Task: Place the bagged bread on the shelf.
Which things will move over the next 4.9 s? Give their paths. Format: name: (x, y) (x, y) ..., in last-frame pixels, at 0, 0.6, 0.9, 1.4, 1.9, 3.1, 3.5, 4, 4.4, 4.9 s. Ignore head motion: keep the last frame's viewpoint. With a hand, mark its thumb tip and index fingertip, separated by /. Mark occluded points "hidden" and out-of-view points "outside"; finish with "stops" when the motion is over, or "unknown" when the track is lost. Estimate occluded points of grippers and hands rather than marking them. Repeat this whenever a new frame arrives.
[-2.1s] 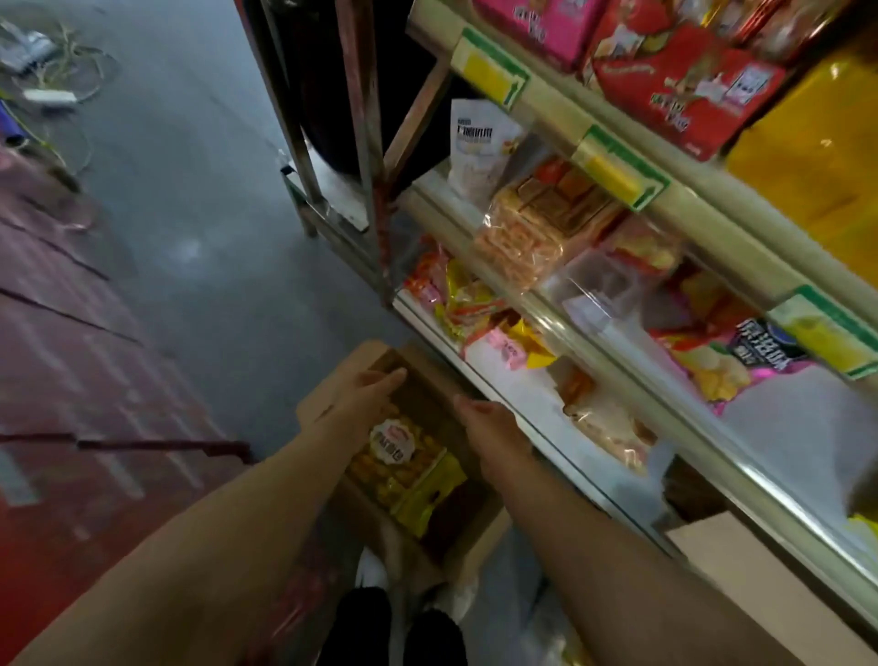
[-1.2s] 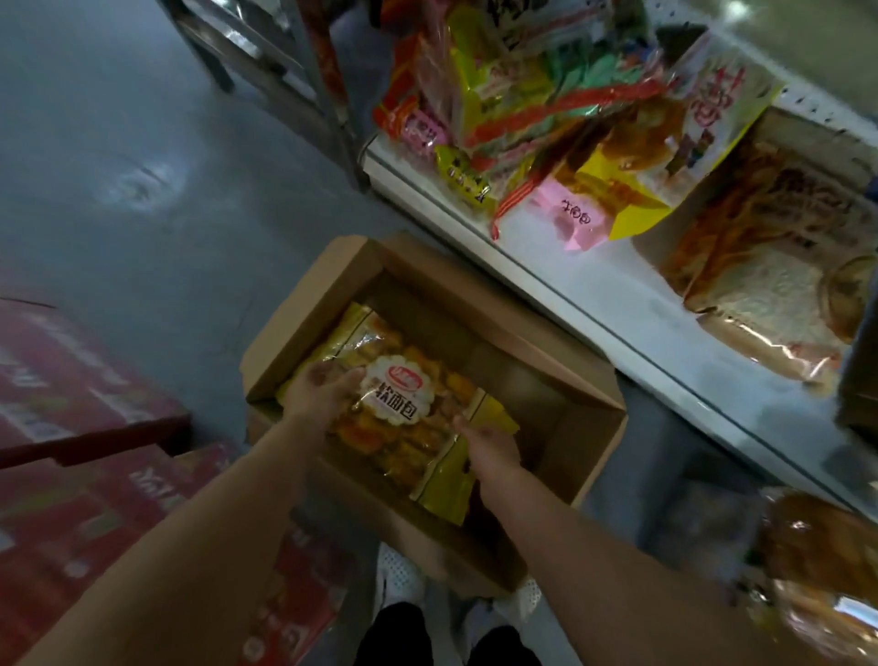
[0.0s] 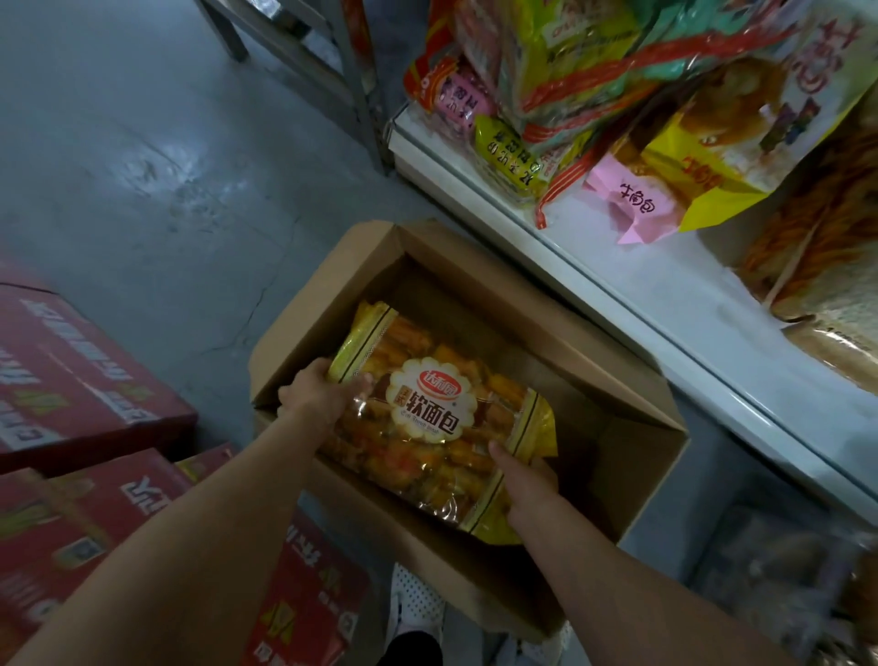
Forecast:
yellow bag of soft bread: (436, 419) (485, 420) (573, 476) hidden hidden hidden hidden hidden hidden hidden
left hand: (374, 370)/(337, 368) (369, 393)/(331, 384) (379, 453)/(345, 442) unknown
right hand: (485, 445)/(509, 449) (588, 424)/(624, 410) (736, 447)/(740, 408) unknown

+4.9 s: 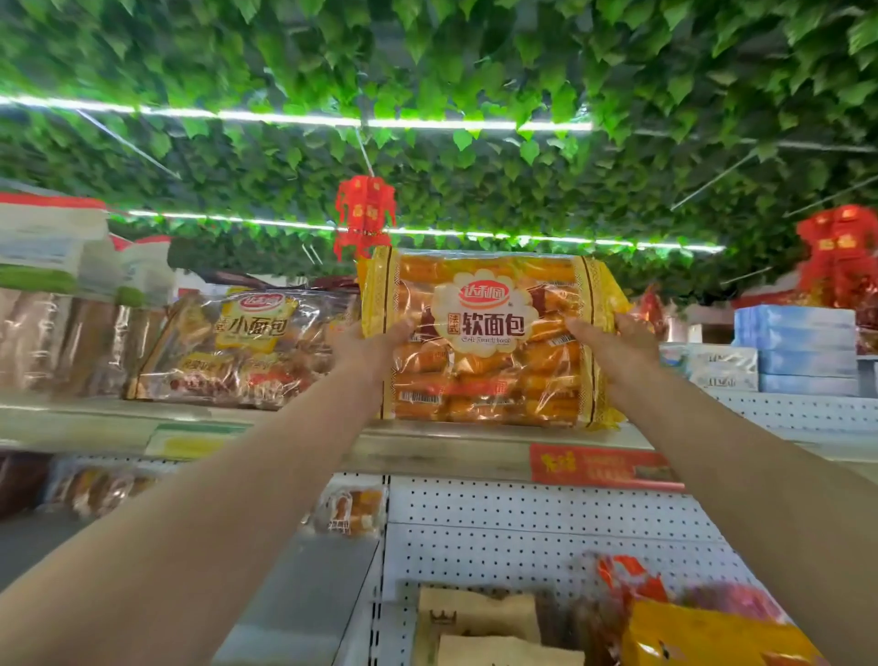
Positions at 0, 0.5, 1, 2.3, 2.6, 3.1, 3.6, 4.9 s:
yellow bag of soft bread: (488, 338) (496, 344) (503, 349) (456, 347) hidden hidden hidden hidden
left hand: (417, 308)/(376, 316) (418, 319)/(374, 332) (418, 320)/(371, 345) outside outside unknown
right hand: (566, 309)/(612, 308) (569, 314)/(611, 316) (577, 324)/(595, 337) (114, 465)/(163, 469) outside unknown

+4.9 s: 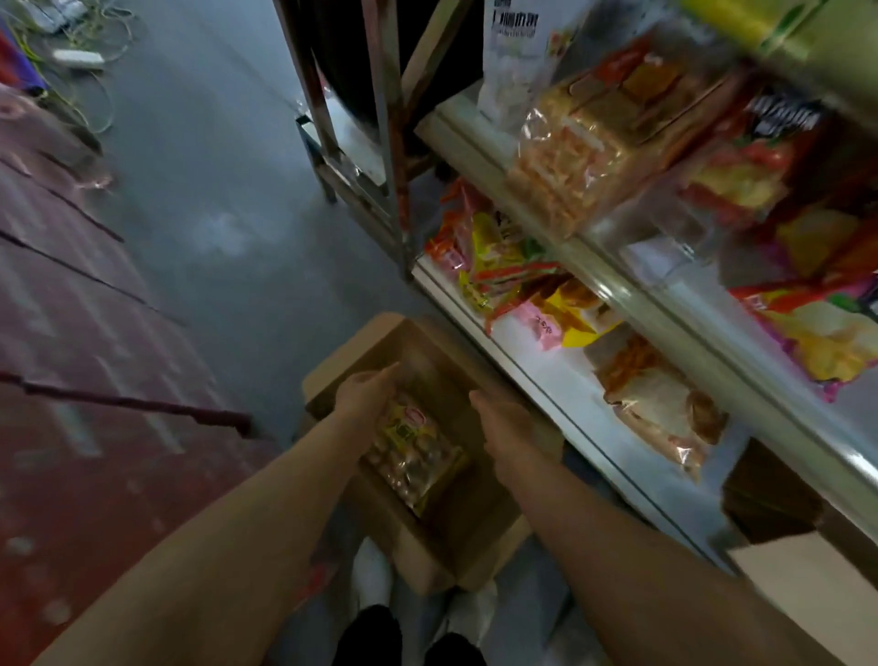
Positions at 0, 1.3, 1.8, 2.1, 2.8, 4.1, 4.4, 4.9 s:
gold-edged clear bag of mini bread rolls: (410, 452) (403, 438) (410, 439) (418, 439) (422, 429) outside hidden hidden
left hand: (400, 368)/(395, 384) (376, 398)/(358, 396) (387, 402)/(357, 402) (388, 410)/(366, 403) (381, 402)/(357, 404) outside/(52, 617) unknown
right hand: (470, 392)/(476, 405) (426, 451)/(444, 465) (428, 449)/(446, 468) (442, 447)/(464, 465) (458, 437)/(490, 453) outside unknown

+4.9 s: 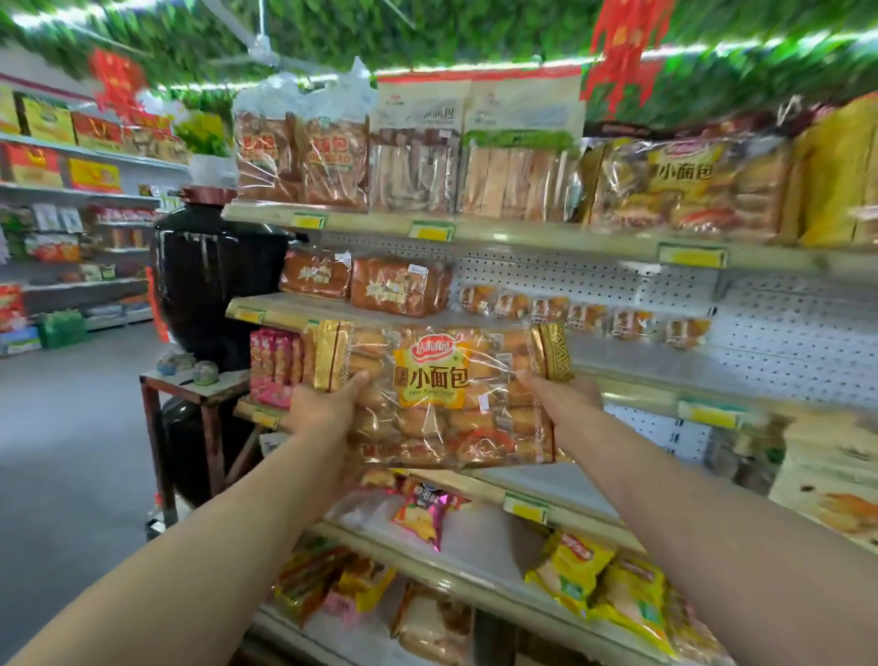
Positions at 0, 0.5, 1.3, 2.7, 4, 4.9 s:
gold-edged clear bag of mini bread rolls: (439, 391) (585, 333) (723, 224) (671, 172) (669, 179) (696, 179)
left hand: (375, 356)/(332, 393) (494, 302)/(454, 334) (625, 190)/(553, 208) (614, 158)/(579, 174) (597, 168)/(562, 193) (689, 262)/(652, 287)
right hand: (511, 373)/(530, 383) (659, 311)/(679, 325) (824, 200)/(837, 223) (776, 153)/(822, 159) (773, 170)/(795, 187) (845, 268)/(846, 299)

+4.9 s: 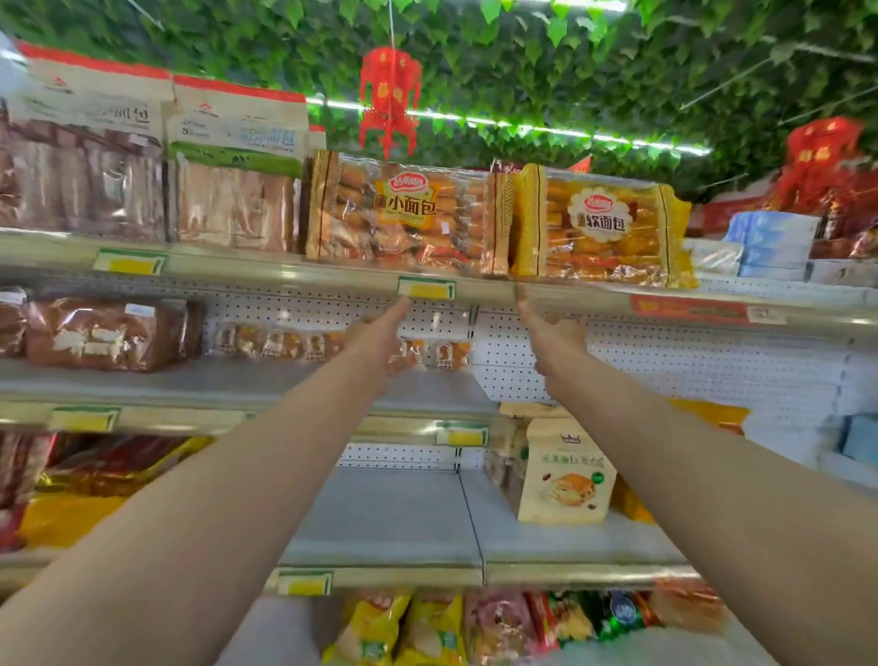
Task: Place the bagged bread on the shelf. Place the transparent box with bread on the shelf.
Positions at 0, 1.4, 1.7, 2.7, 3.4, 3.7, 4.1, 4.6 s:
left hand: (411, 297)/(391, 322) outside outside outside outside outside outside outside
right hand: (524, 299)/(533, 325) outside outside outside outside outside outside (326, 601)/(341, 588)

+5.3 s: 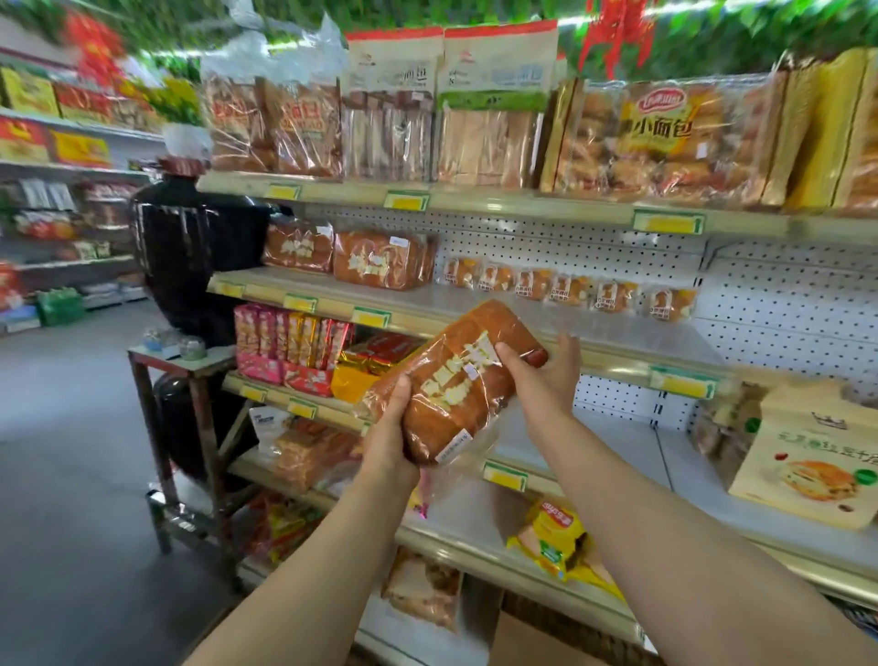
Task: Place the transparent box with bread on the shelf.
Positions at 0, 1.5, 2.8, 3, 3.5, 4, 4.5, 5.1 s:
brown bread loaf in clear wrapper: (453, 384) (451, 377) (458, 316) (440, 292) (391, 262) (329, 252) (291, 249) (277, 251)
left hand: (415, 378)/(426, 390) (435, 347)/(451, 366) (397, 299)/(388, 318) (391, 286)/(385, 301) (360, 255)/(358, 259) (302, 245)/(304, 250) (267, 244)/(268, 246) (254, 248)/(254, 245)
right hand: (498, 342)/(562, 327) (471, 358)/(498, 310) (496, 311)/(515, 299) (474, 287)/(493, 279) (414, 255)/(438, 253) (344, 258)/(367, 253) (306, 258)/(338, 243) (284, 259)/(314, 249)

